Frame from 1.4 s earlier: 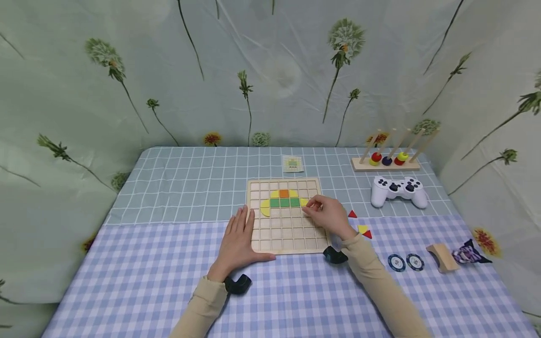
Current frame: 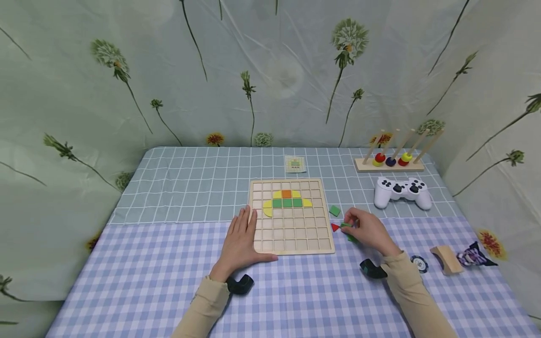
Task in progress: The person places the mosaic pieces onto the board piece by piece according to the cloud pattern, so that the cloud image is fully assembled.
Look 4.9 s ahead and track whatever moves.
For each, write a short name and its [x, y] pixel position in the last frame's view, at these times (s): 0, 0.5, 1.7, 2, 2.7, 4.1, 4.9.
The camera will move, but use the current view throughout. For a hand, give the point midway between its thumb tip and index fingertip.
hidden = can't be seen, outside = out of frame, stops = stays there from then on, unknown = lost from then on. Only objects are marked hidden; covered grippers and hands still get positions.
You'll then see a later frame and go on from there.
green square tile: [345, 224] [323, 215] [277, 213] stops
green square tile: [335, 211] [335, 211] [335, 211] [335, 211] hidden [334, 212] [290, 211]
right hand: [343, 228] [321, 219] [275, 211] [277, 212] [304, 208] [332, 214] [290, 212]

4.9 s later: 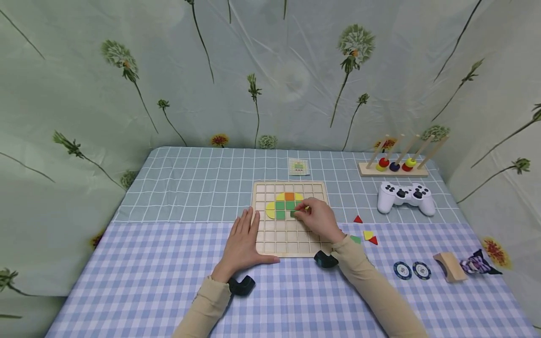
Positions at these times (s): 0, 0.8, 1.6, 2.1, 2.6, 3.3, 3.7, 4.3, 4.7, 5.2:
green square tile: [356, 239] [356, 239] [356, 239] [356, 239] [354, 238] [356, 238] [359, 236] [337, 226] [318, 216] [303, 213]
right hand: [293, 214] [289, 214] [300, 218] [337, 218] [349, 240] [349, 242] [350, 240] [335, 230] [314, 222] [302, 213]

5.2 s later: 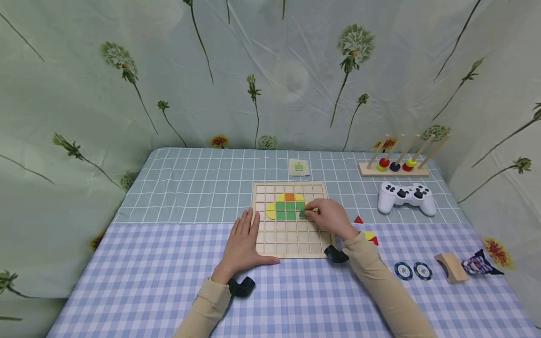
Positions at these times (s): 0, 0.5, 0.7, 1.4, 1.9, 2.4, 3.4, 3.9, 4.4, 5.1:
yellow quarter-circle tile: [369, 236] [369, 236] [369, 236] [369, 236] [369, 235] [370, 235] [331, 219] [312, 215] stops
right hand: [303, 213] [300, 215] [300, 215] [318, 219] [356, 230] [365, 240] [329, 222] [311, 214] [309, 214] [342, 216]

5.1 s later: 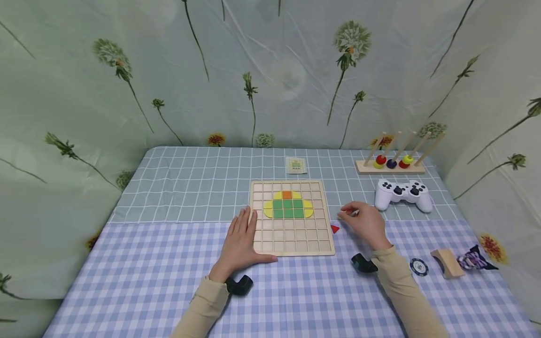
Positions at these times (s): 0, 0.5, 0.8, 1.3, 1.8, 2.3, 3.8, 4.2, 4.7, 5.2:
red triangle tile: [355, 217] [355, 217] [355, 217] [338, 214] [305, 214] [281, 221] [278, 226] stops
right hand: [340, 213] [355, 218] [354, 219] [338, 217] [303, 218] [278, 223] [310, 220] [329, 223] [331, 228] [336, 235]

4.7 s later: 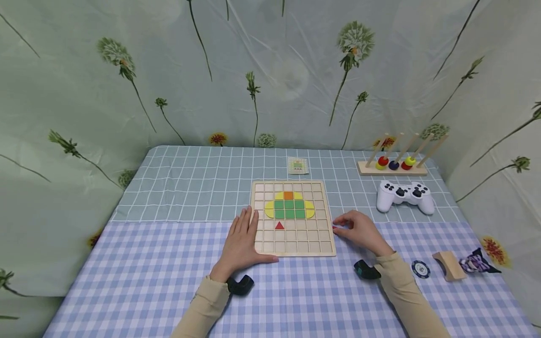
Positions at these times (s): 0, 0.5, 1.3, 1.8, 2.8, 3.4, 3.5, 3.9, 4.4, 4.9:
red triangle tile: [336, 228] [339, 233] [341, 236] [330, 222] [289, 227] stops
right hand: [332, 228] [337, 236] [338, 240] [329, 227] [287, 225] [290, 228] [295, 229] [329, 226] [362, 233] [371, 242]

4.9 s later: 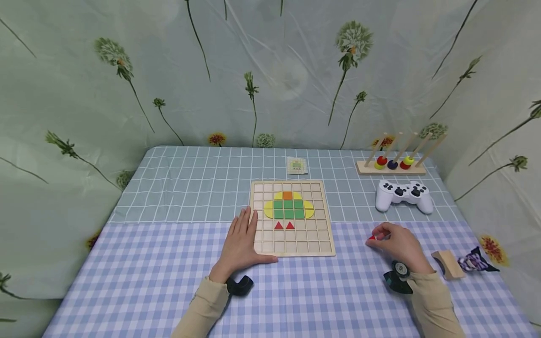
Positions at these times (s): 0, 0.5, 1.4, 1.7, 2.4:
red triangle tile: [372, 238] [368, 237] [362, 237] [347, 228] hidden
right hand: [371, 241] [368, 240] [362, 241] [347, 231] unknown

